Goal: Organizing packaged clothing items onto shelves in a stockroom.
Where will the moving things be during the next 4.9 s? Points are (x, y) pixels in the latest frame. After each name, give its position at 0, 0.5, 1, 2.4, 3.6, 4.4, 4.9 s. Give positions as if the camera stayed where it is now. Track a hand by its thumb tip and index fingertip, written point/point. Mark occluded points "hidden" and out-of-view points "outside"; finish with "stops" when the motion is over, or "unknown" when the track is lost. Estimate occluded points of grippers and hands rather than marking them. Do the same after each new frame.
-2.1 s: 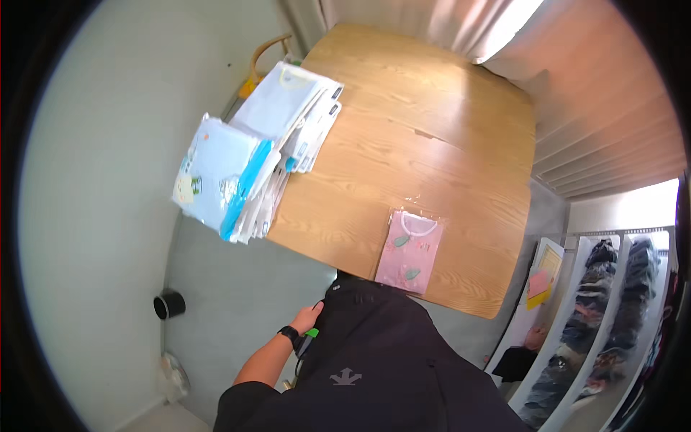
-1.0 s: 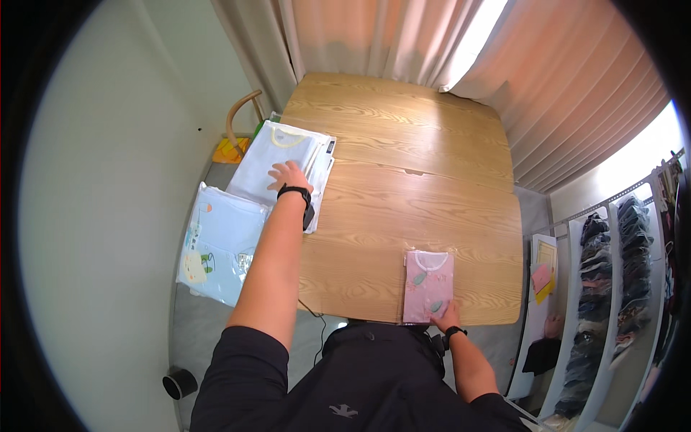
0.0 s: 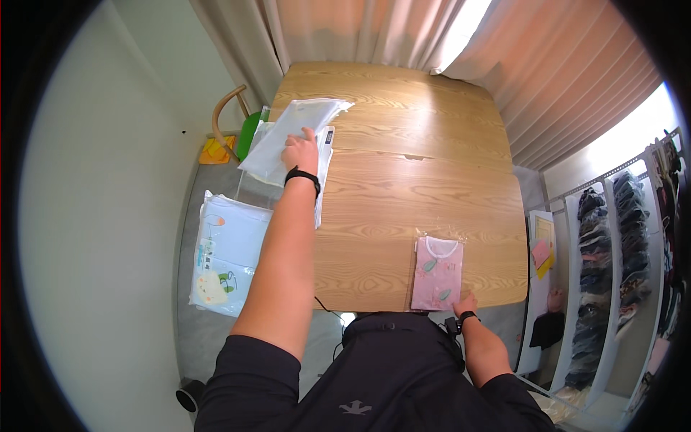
pink packaged shirt: (437, 273) (434, 274) (428, 243) (527, 263) (607, 312) (630, 341) (619, 325)
lavender packaged shirt with yellow collar: (289, 138) (433, 184) (450, 271) (537, 293) (599, 336) (626, 352) (622, 331)
blue clothing package with turquoise strip: (230, 255) (230, 255) (353, 269) (403, 266) stops
left hand: (304, 142)/(302, 130) (429, 199)/(440, 185) (386, 304)/(386, 287) (494, 267)/(491, 279) (597, 327)/(600, 321) (633, 344)/(636, 335) (618, 339)/(621, 322)
right hand: (453, 304)/(472, 292) (460, 253)/(444, 254) (462, 285)/(458, 283) (538, 307)/(532, 298) (590, 354)/(588, 355) (611, 362)/(610, 360) (617, 339)/(616, 338)

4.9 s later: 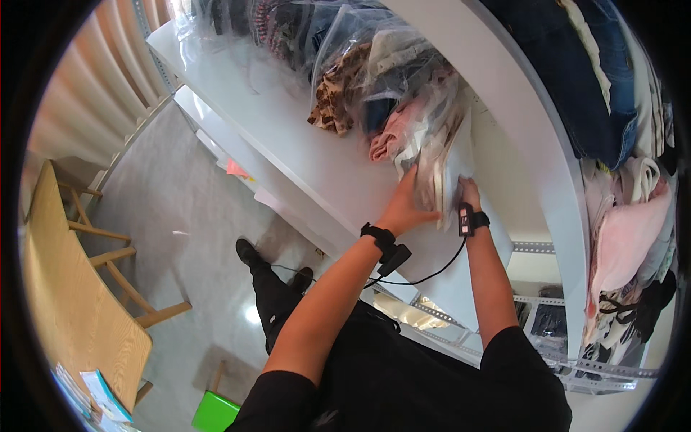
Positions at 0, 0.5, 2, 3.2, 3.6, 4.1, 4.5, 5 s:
pink packaged shirt: (430, 167) (453, 148) (434, 169) (433, 176) (433, 176) hidden hidden hidden
lavender packaged shirt with yellow collar: (451, 173) (468, 155) (443, 179) (451, 187) (451, 187) hidden hidden hidden
left hand: (440, 213)/(420, 169) (448, 173)/(445, 146) (427, 193)/(422, 163) (264, 357)/(258, 359) (289, 385)/(289, 387) (295, 401)/(299, 400) (302, 403)/(304, 401) (282, 409)/(284, 406)
right hand: (463, 176)/(462, 173) (466, 171)/(458, 164) (420, 191)/(447, 177) (424, 233)/(440, 218) (302, 293)/(305, 290) (261, 323)/(262, 317) (188, 372)/(188, 367) (137, 390)/(140, 385)

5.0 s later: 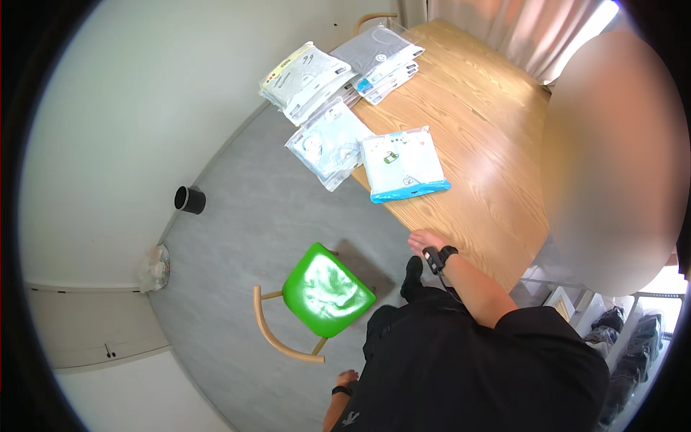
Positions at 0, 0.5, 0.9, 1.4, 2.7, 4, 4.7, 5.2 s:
blue clothing package with turquoise strip: (403, 164) (403, 164) (404, 164) (415, 167) (398, 182) outside outside outside
pale blue clothing package with round cartoon print: (329, 144) (329, 144) (329, 144) (350, 145) (387, 145) outside outside outside
left hand: (353, 370)/(354, 370) (324, 288)/(325, 290) (303, 162)/(290, 152) (330, 157)/(325, 155) (367, 171)/(373, 178) outside outside outside
right hand: (416, 232)/(413, 233) (423, 207)/(419, 210) (423, 194)/(420, 198) (427, 195)/(429, 201) (413, 209)/(412, 209) outside outside outside

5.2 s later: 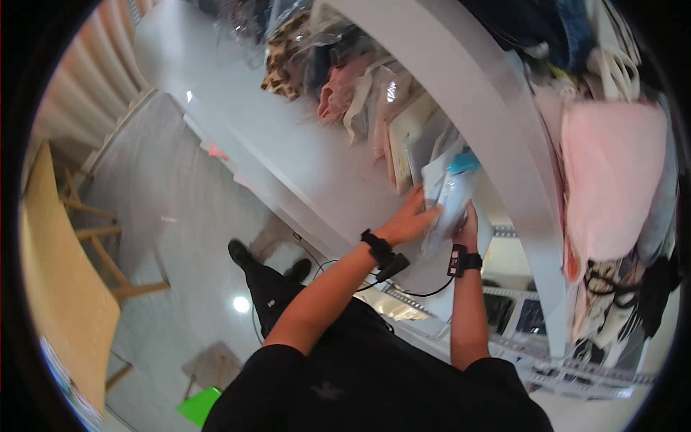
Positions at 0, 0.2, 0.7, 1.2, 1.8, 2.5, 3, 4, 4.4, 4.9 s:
pink packaged shirt: (387, 135) (387, 135) (387, 135) (398, 117) (400, 101) (395, 101) (404, 92) (406, 89) (404, 92) (398, 103)
lavender packaged shirt with yellow collar: (415, 140) (415, 140) (414, 123) (429, 130) (411, 112) (412, 113) (422, 103) (427, 97) (428, 96) (423, 111)
blue clothing package with turquoise strip: (456, 194) (435, 190) (445, 182) (443, 179) (420, 155) (434, 155) (434, 153) (452, 129) (452, 133) (452, 138)
pale blue clothing package with round cartoon print: (436, 178) (405, 179) (430, 139) (432, 163) (411, 142) (426, 135) (428, 129) (439, 110) (438, 114) (437, 121)
left hand: (432, 212)/(428, 182) (391, 189)/(383, 170) (418, 162)/(405, 139) (428, 143)/(423, 127) (405, 141)/(401, 119) (398, 143)/(382, 109) (409, 119)/(408, 97) (396, 125)/(396, 111) (392, 138)/(388, 112) (368, 181)/(368, 163)
right hand: (467, 209)/(461, 201) (460, 202)/(467, 200) (465, 192)/(458, 191) (455, 171)/(444, 170) (435, 153)/(426, 146) (447, 147)/(430, 136) (439, 138)/(424, 129) (400, 157)/(427, 138) (399, 157)/(427, 142) (400, 169)/(434, 161)

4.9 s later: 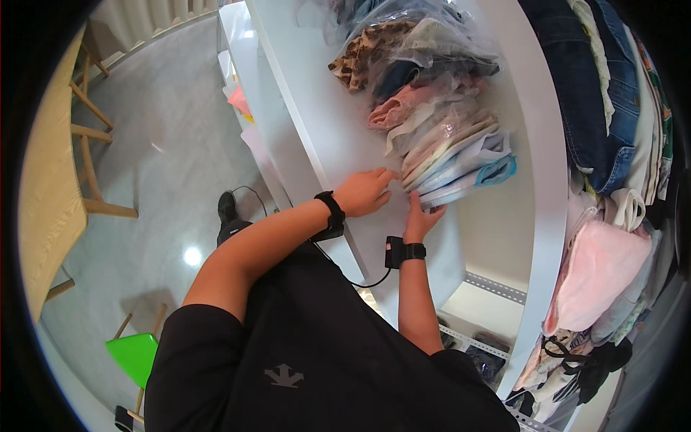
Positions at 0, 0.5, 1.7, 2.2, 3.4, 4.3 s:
pink packaged shirt: (445, 138) (450, 129) (455, 126) stops
lavender packaged shirt with yellow collar: (456, 151) (459, 138) stops
blue clothing package with turquoise strip: (470, 185) (468, 176) (472, 192) (470, 188) (467, 184) (448, 184)
pale blue clothing package with round cartoon print: (463, 165) (458, 156) (475, 174) (471, 174) (467, 173) (444, 171)
left hand: (388, 194)/(395, 178) (420, 159)/(416, 130) (425, 140)/(423, 111) (434, 135)/(436, 117) (384, 148)/(382, 133) (363, 173)/(376, 151)
right hand: (414, 193)/(444, 197) (404, 177)/(447, 175) (426, 180)/(446, 181) (431, 180)/(447, 178) (440, 187)/(477, 193) (450, 224)/(446, 220)

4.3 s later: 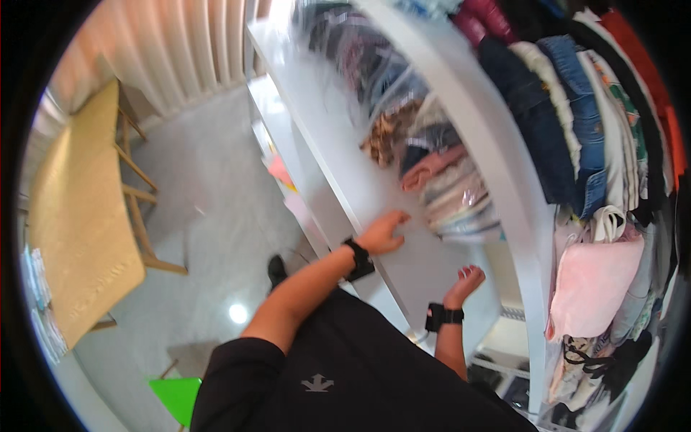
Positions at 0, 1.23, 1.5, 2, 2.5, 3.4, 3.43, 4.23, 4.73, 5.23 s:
gray packaged shirt with smiley sticker: hidden hidden hidden hidden hidden hidden hidden hidden (92, 411) outside
left hand: (398, 237)/(407, 217) (264, 334)/(263, 327) (239, 367)/(239, 361) (225, 392)/(230, 393) (215, 398)/(219, 399) (160, 428)/(164, 427) (158, 428)/(162, 428) (109, 393)/(110, 392) (99, 381)/(99, 377) (114, 408)/(117, 400)
right hand: (477, 269)/(474, 266) (356, 342)/(361, 338) (323, 314)/(328, 309) (235, 278)/(239, 281) (155, 286)/(159, 287) unknown

